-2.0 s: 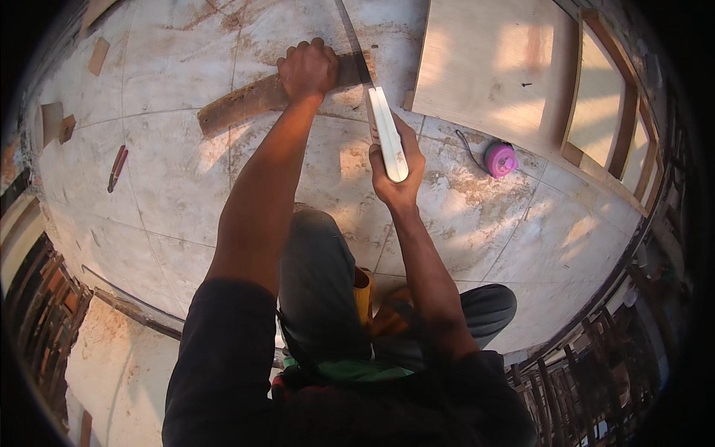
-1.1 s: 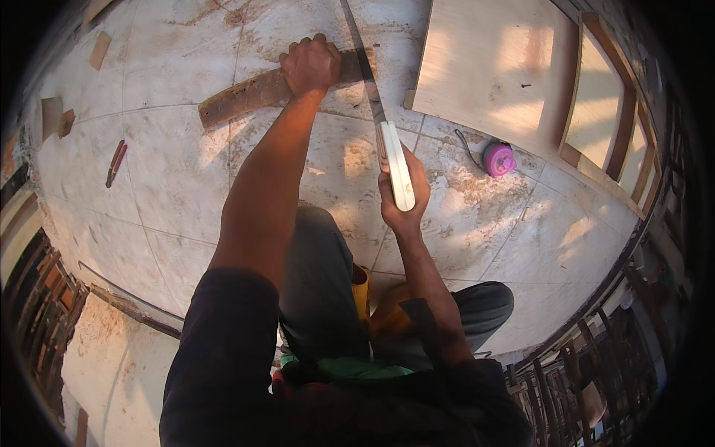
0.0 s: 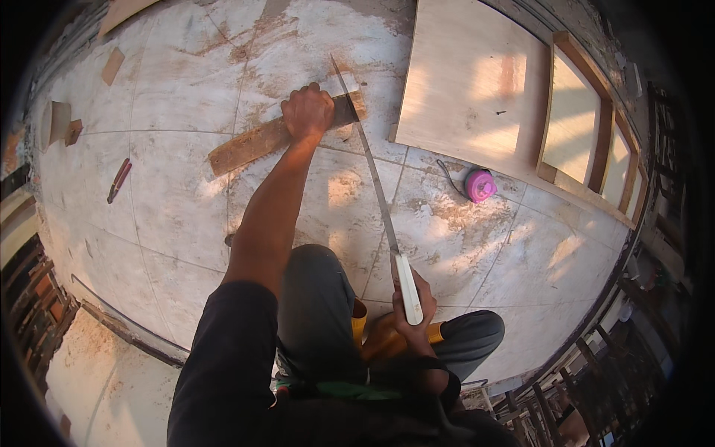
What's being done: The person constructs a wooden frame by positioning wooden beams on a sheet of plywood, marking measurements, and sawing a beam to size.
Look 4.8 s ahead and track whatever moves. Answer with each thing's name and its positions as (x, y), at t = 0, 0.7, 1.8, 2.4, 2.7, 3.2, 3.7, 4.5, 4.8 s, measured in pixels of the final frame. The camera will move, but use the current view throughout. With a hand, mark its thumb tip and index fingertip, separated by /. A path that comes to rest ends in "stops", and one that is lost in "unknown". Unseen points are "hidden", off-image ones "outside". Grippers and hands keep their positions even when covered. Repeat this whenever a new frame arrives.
hand saw with white handle: (380, 196) (356, 106) (374, 173) (358, 105) (372, 158) (362, 121) (362, 113) (368, 137) (374, 194)
right hand: (398, 280)/(411, 252) (376, 186)/(382, 162) (394, 250)/(404, 226) (374, 181)/(383, 155) (388, 240)/(397, 211) (381, 203)/(392, 175) (374, 186)/(383, 163) (380, 212)/(389, 189) (388, 271)/(397, 252)

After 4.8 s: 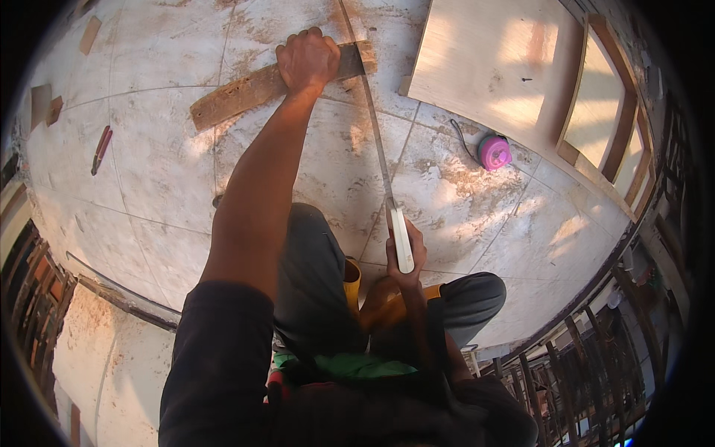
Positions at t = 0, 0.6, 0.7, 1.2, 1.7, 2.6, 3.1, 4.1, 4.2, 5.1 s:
hand saw with white handle: (381, 152) (373, 73) (375, 122) (382, 158) (381, 141) (374, 100) (376, 71) (375, 89) (378, 141) (372, 162)
short brown wooden beam: (279, 80) (286, 79) (279, 80) (278, 80) (281, 80) (282, 76) (280, 76) (267, 58) (256, 57) (277, 78)
left hand: (327, 43)/(320, 47) (333, 38)/(326, 42) (327, 40)/(320, 46) (323, 41)/(317, 46) (328, 38)/(321, 42) (325, 36)/(318, 41) (313, 36)/(304, 37) (300, 26)/(290, 30) (294, 22)/(284, 28) (315, 36)/(307, 43)
right hand: (391, 239)/(403, 219) (382, 155)/(394, 130) (388, 200)/(400, 177) (394, 235)/(405, 213) (392, 218)/(405, 194) (384, 188)/(398, 164) (371, 164)/(392, 130) (363, 180)/(383, 147) (370, 218)/(389, 189) (393, 240)/(405, 217)

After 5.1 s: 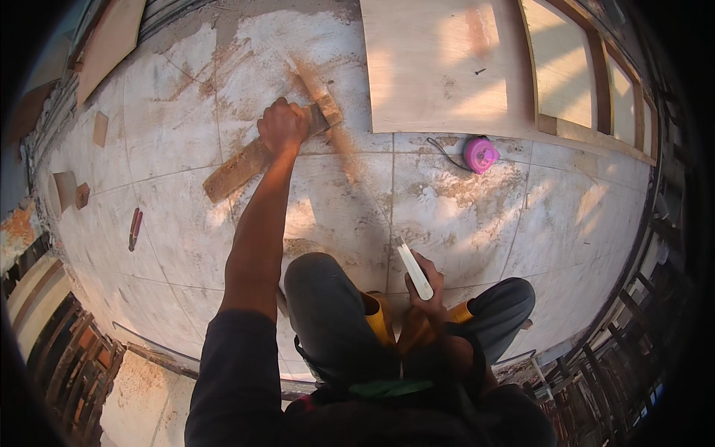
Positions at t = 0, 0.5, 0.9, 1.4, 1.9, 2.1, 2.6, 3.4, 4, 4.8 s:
hand saw with white handle: (366, 199) (366, 176) (373, 190) (382, 210) (398, 224) (399, 234) (391, 210) (376, 177) (398, 107) (556, 283)
short brown wooden beam: (268, 148) (270, 145) (268, 145) (267, 140) (278, 159) (278, 162) (281, 164) stops
left hand: (287, 103)/(284, 110) (293, 101)/(290, 109) (292, 102)/(288, 108) (293, 97)/(287, 104) (312, 125)/(303, 124) (300, 122)/(297, 125) (306, 125)/(304, 131) (305, 122)/(304, 129) (303, 122)/(299, 131) (328, 136)/(305, 125)
right hand: (404, 265)/(409, 240) (403, 253)/(409, 227) (402, 261)/(407, 238) (411, 291)/(418, 269) (431, 306)/(440, 286) (429, 317)/(438, 298) (423, 291)/(430, 269) (407, 243)/(411, 221) (429, 189)/(442, 148) (533, 301)/(551, 297)

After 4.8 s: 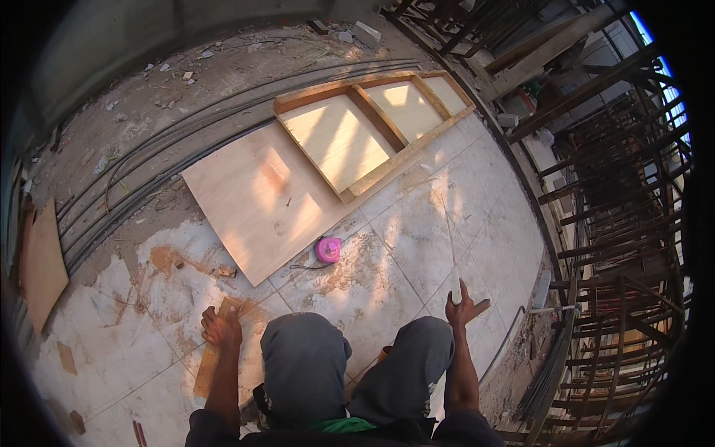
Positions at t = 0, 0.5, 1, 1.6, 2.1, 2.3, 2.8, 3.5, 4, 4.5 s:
hand saw with white handle: (455, 268) (413, 269) (424, 226) stops
short brown wooden beam: (217, 346) (201, 341) (208, 201) (326, 145) (306, 150) (312, 148) (308, 148) (308, 150) (310, 147) (304, 150)
left hand: (229, 309)/(212, 310) (226, 312)/(204, 304) (176, 138)/(168, 145) (314, 166)/(308, 173) (328, 191)/(321, 193) (335, 188)/(328, 191) (332, 192)/(325, 192) (332, 193)/(325, 190) (339, 185)/(316, 171) (333, 187)/(315, 165)
right hand: (448, 294)/(456, 279) (384, 301)/(386, 288) (265, 248)/(257, 186) (341, 177)/(348, 150) (321, 174)/(326, 158) (331, 177)/(335, 167) (324, 180)/(341, 173) (326, 179)/(341, 172) (335, 169)/(336, 164) (329, 170)/(335, 165)

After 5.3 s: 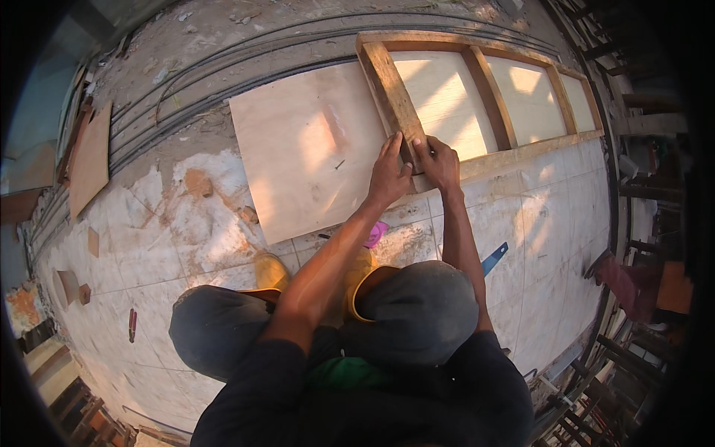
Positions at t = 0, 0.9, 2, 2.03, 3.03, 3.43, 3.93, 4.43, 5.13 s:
short brown wooden beam: (397, 102) (396, 98) (406, 101) (410, 102) (401, 104) (397, 101) (391, 103) (382, 108) (382, 108)
left hand: (408, 165)/(398, 131) (413, 161)/(397, 131) (393, 101)/(365, 100) (402, 111)/(376, 105) (396, 133)/(397, 135) (395, 126)/(401, 135) (394, 127)/(395, 137) (336, 99)/(316, 93) (145, 275)/(147, 274)
right hand: (414, 140)/(424, 140) (415, 138)/(421, 139) (427, 137)/(433, 122) (437, 140)/(443, 126) (404, 151)/(423, 119) (397, 151)/(417, 120) (398, 148)/(414, 122) (435, 125)/(432, 118) (428, 69)/(437, 59)

